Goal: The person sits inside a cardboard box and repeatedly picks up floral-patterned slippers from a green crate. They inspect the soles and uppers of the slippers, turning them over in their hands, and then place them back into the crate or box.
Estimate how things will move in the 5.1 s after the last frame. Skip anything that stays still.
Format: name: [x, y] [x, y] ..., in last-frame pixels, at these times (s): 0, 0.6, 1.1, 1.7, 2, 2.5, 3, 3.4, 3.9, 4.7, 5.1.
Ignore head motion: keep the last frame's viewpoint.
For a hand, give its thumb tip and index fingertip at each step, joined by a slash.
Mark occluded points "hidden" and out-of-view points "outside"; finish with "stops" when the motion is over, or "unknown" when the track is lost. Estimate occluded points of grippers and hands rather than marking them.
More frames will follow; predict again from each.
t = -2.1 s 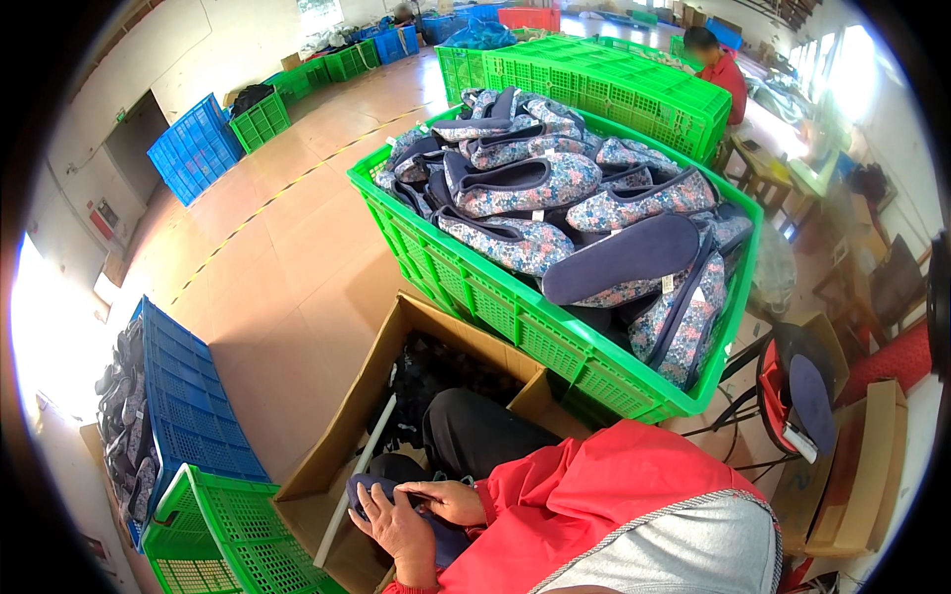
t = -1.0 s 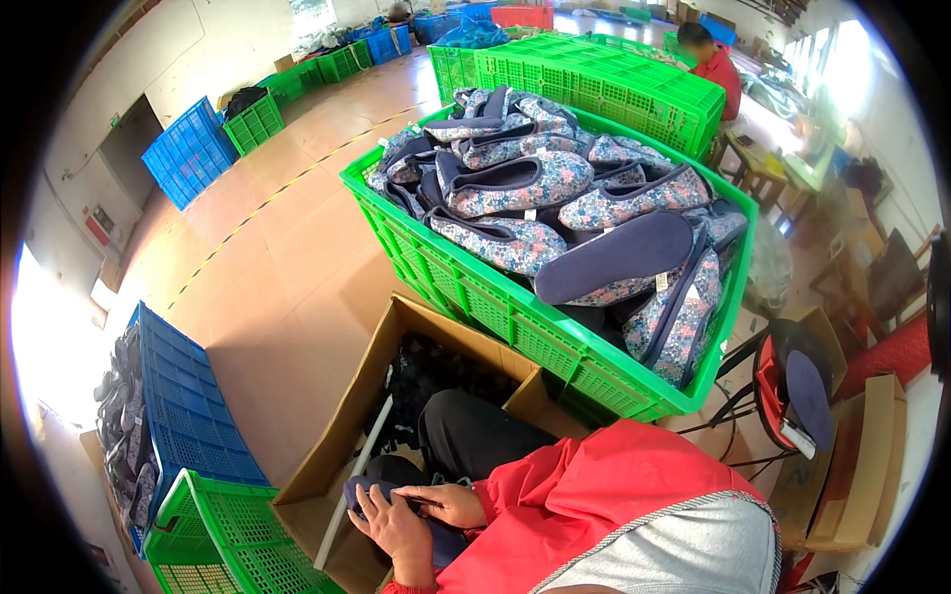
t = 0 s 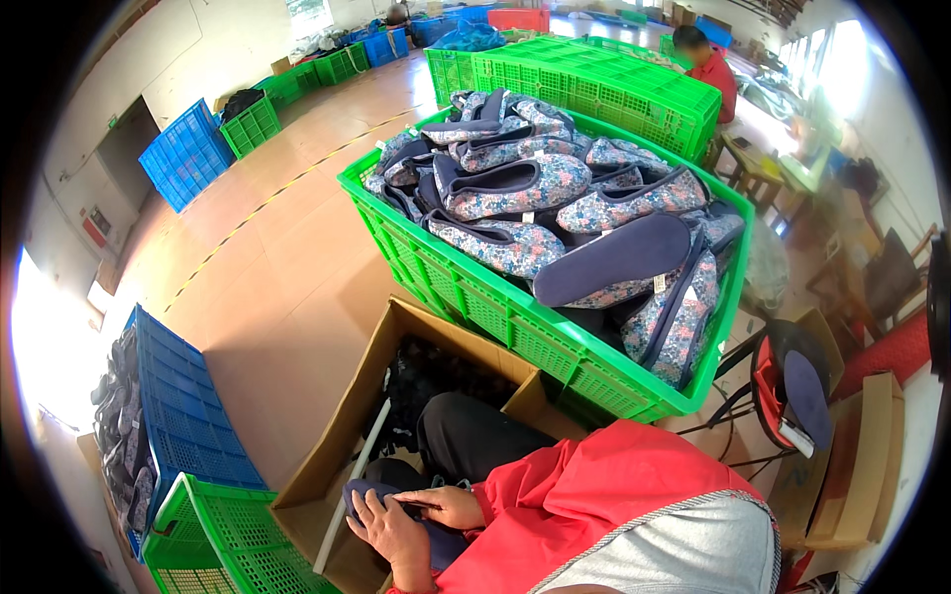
right hand: [423, 512]/[397, 497] [423, 507]/[401, 500] [425, 508]/[405, 503] [426, 508]/[406, 503] [424, 509]/[409, 507] [425, 512]/[414, 513] [423, 511]/[398, 491] stops

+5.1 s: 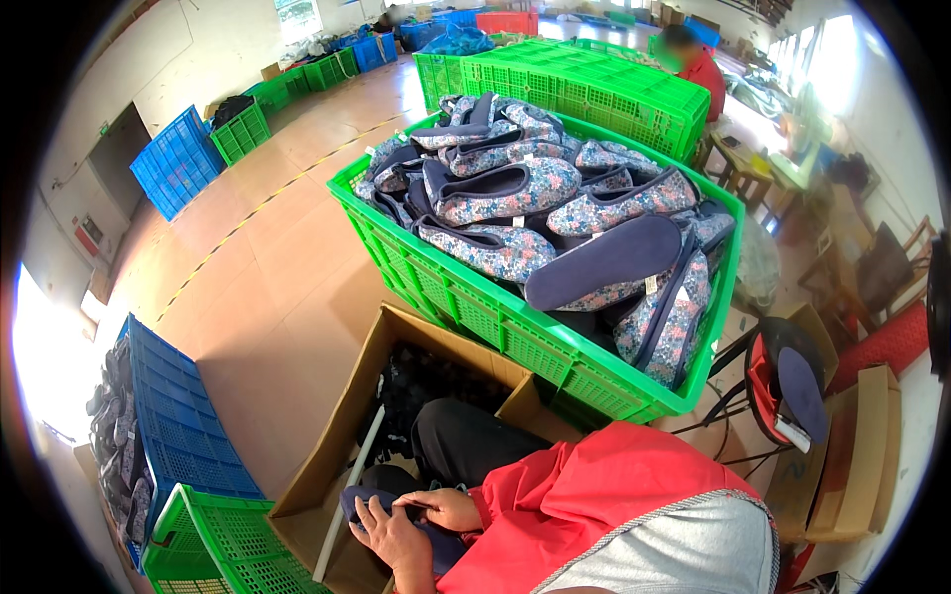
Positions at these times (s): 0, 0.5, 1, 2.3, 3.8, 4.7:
floral slipper with navy sole: [410, 527] [411, 526] [410, 526] [410, 526] [407, 527] [380, 504]
small black thread snips: [415, 511] [416, 509] [417, 507] [415, 510] [426, 513] [439, 480]
left hand: [408, 520]/[400, 506] [408, 519]/[402, 507] [406, 520]/[399, 506] [403, 520]/[397, 509] [387, 537]/[379, 535] [339, 508]/[341, 508]
right hand: [424, 514]/[397, 502] [424, 511]/[400, 504] [423, 512]/[401, 500] [420, 513]/[406, 509] [423, 523]/[421, 520] [429, 499]/[418, 480]

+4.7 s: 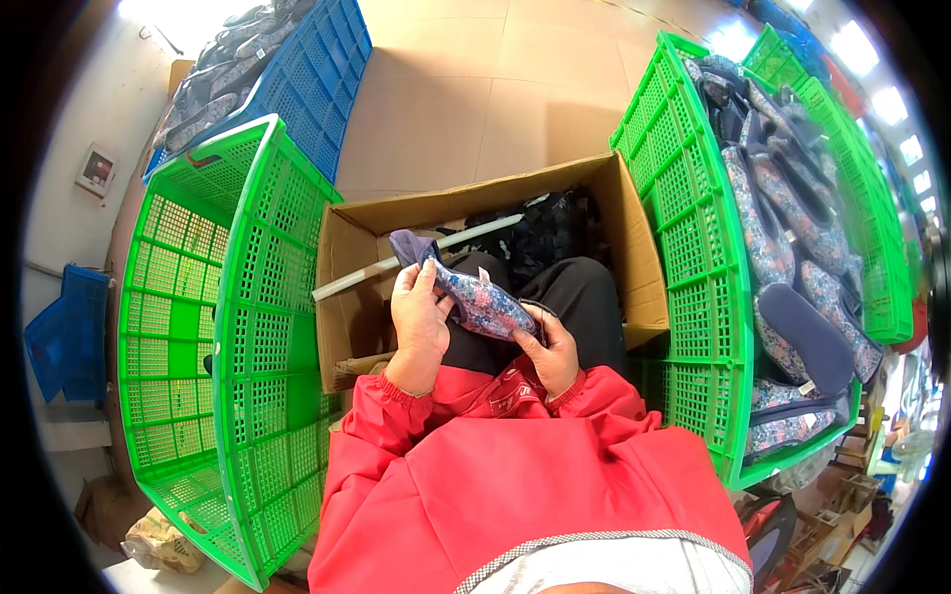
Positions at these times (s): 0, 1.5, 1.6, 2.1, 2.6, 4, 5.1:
floral slipper with navy sole: [470, 294] [464, 309] [466, 308] [465, 313] [467, 315] stops
small black thread snips: [541, 327] [544, 321] [548, 320] [560, 310] [532, 312] [533, 322] [534, 322]
left hand: [429, 262]/[429, 263] [530, 320]/[530, 314] [533, 307]/[530, 304] [527, 281]/[523, 286] [531, 283]/[527, 287] [509, 267]/[508, 241] [501, 271]/[502, 253]
right hand: [516, 333]/[522, 308] [524, 331]/[526, 305] [530, 331]/[532, 304] [568, 308]/[561, 299] [535, 329]/[536, 310] [512, 339]/[516, 313] [514, 338]/[515, 314]

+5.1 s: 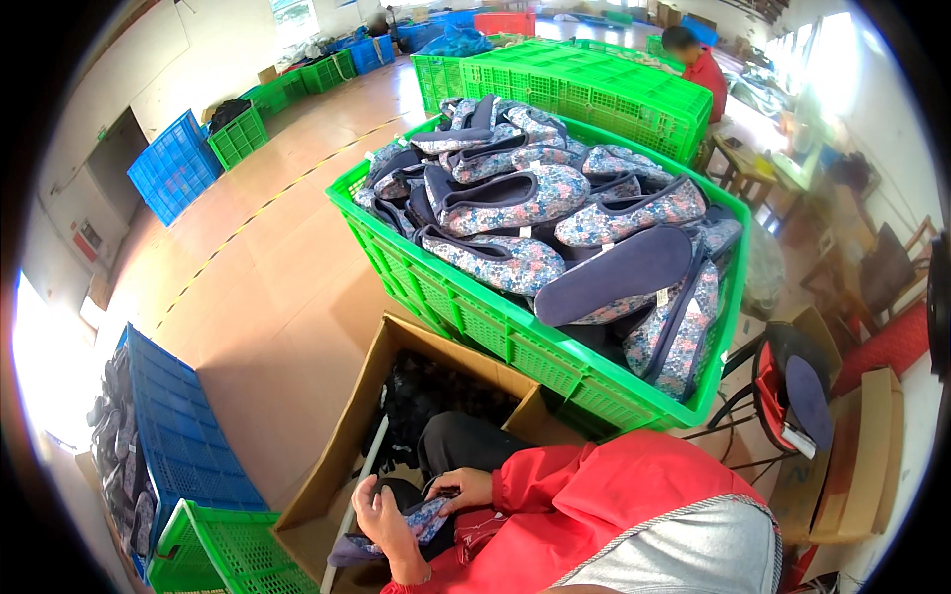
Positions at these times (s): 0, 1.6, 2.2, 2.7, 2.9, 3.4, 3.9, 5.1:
floral slipper with navy sole: [404, 529] [405, 527] [404, 526] [405, 526] [404, 527] [405, 527] [406, 527] [393, 507]
small black thread snips: [446, 492] [443, 491] [441, 491] [441, 491] [441, 492] [441, 492] [442, 492] [456, 460]
left hand: [386, 492]/[375, 480] [385, 489]/[378, 478] [386, 487]/[379, 476] [389, 489]/[381, 477] [390, 489]/[381, 477] [391, 489]/[382, 477] [392, 490]/[384, 479] [420, 533]/[402, 518]
right hand: [444, 515]/[430, 499] [440, 515]/[427, 499] [439, 514]/[426, 499] [439, 514]/[426, 499] [439, 515]/[426, 499] [439, 516]/[426, 499] [438, 513]/[426, 499] [446, 472]/[450, 474]

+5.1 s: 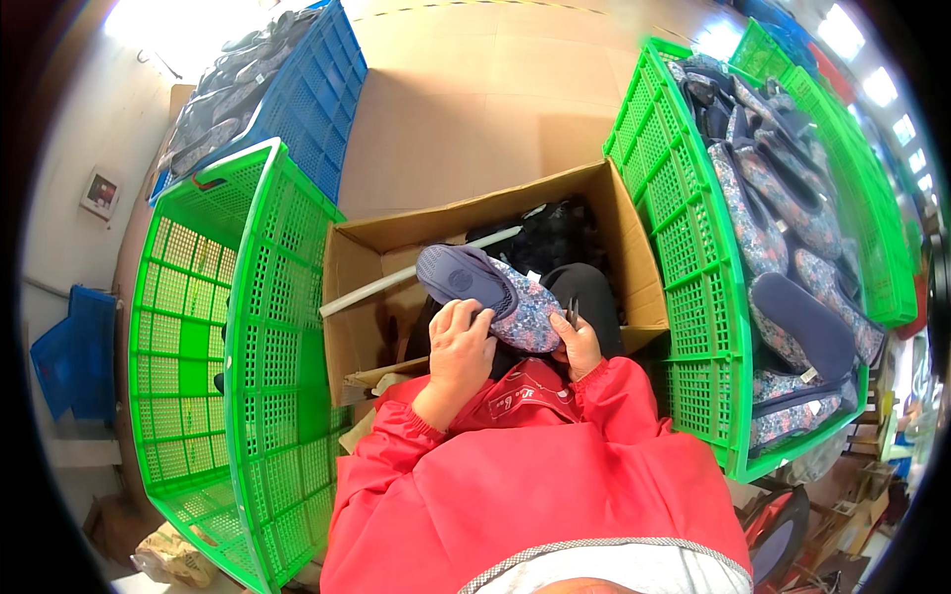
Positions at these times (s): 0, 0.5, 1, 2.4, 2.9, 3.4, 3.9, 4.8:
floral slipper with navy sole: [492, 297] [566, 278] [509, 326] [478, 295] [482, 290] [480, 294] [487, 302] [485, 301]
small black thread snips: [572, 313] [641, 299] [548, 331] [505, 261] [514, 252] [512, 267] [525, 281] hidden
left hand: [487, 340]/[491, 314] [558, 319]/[555, 294] [493, 328]/[497, 333] [469, 312]/[462, 309] [468, 301]/[463, 301] [461, 312]/[456, 307] [482, 313]/[478, 286] [475, 314]/[477, 289]
right hand: [556, 314]/[553, 319] [609, 297]/[621, 295] [518, 365]/[521, 337] [478, 271]/[476, 276] [488, 264]/[493, 267] [490, 274]/[494, 278] [499, 294]/[503, 291] [502, 308]/[508, 286]

